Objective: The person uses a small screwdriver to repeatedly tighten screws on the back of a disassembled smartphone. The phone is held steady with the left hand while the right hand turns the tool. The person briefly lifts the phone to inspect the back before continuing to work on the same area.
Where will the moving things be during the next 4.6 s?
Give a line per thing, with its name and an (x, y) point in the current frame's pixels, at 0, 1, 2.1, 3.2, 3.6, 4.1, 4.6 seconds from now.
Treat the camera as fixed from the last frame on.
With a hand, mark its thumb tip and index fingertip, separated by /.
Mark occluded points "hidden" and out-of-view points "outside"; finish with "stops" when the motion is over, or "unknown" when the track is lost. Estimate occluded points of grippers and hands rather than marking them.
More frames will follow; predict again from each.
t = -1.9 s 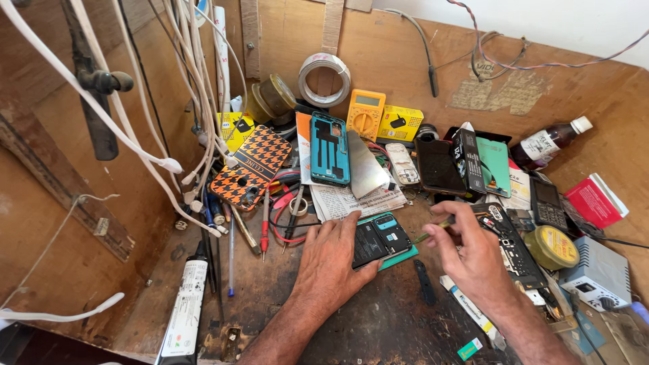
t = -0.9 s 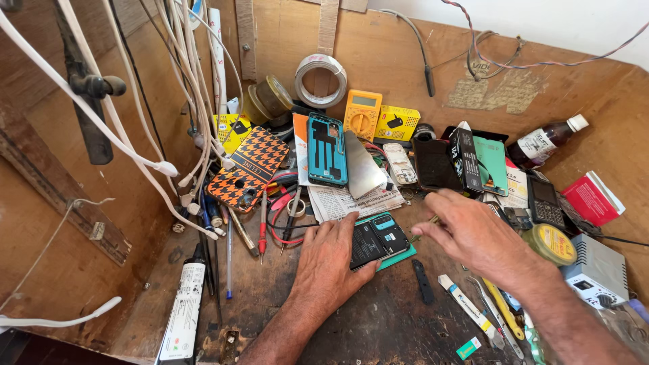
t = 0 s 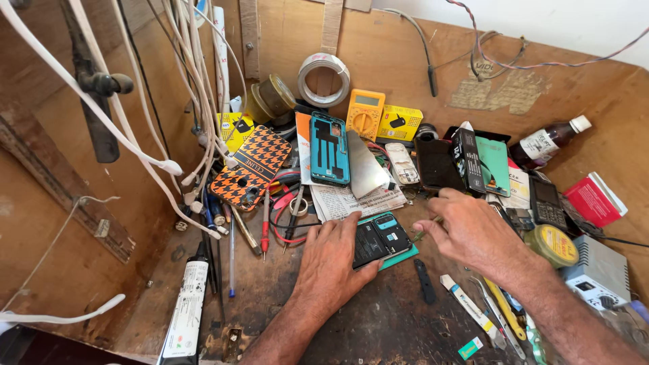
small brass screwdriver: (432, 222) (433, 224) (445, 224) (425, 218) (420, 215) stops
right hand: (420, 232)/(440, 228) (420, 233)/(429, 214) (441, 217)/(456, 194) (410, 223)/(419, 224) (404, 215)/(408, 216) (399, 220)/(404, 218) (402, 221)/(403, 219)

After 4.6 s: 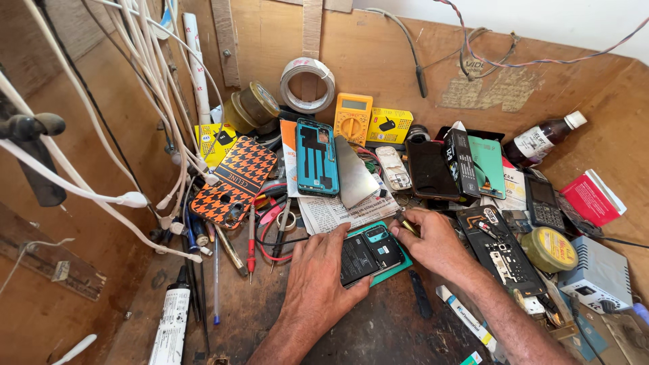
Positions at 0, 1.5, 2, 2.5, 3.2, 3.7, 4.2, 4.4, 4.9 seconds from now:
small brass screwdriver: (409, 226) (433, 225) (437, 227) (427, 230) (404, 228) (410, 221) (415, 207) (412, 210) (412, 216)
right hand: (394, 231)/(396, 229) (420, 229)/(426, 226) (419, 233)/(425, 231) (413, 232)/(420, 228) (388, 227)/(393, 223) (397, 223)/(401, 215) (414, 208)/(416, 202) (413, 209)/(423, 198) (412, 215)/(419, 195)

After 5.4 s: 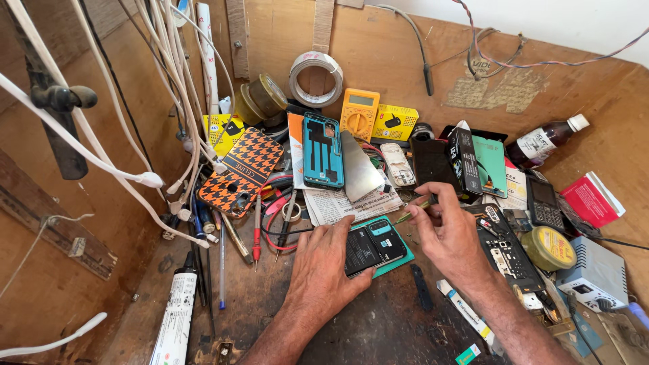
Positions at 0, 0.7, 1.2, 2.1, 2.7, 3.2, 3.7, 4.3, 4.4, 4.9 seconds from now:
small brass screwdriver: (414, 211) (410, 203) (407, 206) (411, 202) (406, 208) (410, 201) (406, 193) (432, 215) (428, 222) (419, 223)
right hand: (414, 208)/(419, 188) (405, 209)/(414, 197) (403, 206)/(421, 200) (407, 210)/(414, 203) (400, 205)/(417, 201) (403, 198)/(403, 183) (396, 193)/(401, 181) (419, 220)/(422, 219) (413, 230)/(419, 224) (404, 234)/(414, 226)

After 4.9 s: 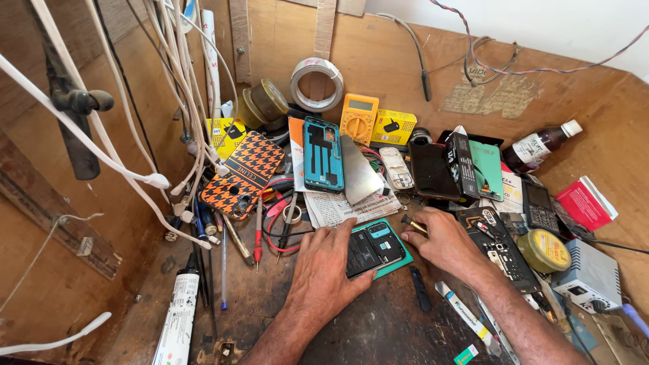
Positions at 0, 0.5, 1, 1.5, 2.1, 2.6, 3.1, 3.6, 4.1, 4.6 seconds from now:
small brass screwdriver: (418, 226) (414, 217) (396, 209) (391, 214) (391, 214) (392, 212) (392, 213) (408, 187) (406, 201) (402, 205)
right hand: (403, 236)/(413, 229) (403, 220)/(408, 216) (384, 216)/(386, 219) (379, 220)/(382, 223) (376, 223)/(379, 225) (377, 221)/(379, 227) (376, 224)/(379, 229) (406, 193)/(399, 191) (406, 201)/(412, 178) (400, 206)/(404, 183)

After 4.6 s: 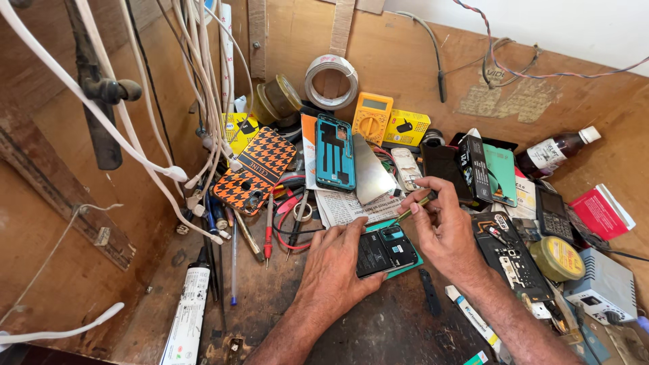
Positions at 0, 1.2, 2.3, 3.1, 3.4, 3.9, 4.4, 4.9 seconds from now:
right hand: (414, 205)/(419, 182) (400, 204)/(415, 199) (412, 193)/(414, 181) (412, 195)/(415, 183) (412, 196)/(415, 184) (412, 197)/(415, 186) (413, 197)/(416, 185) (396, 203)/(413, 196)

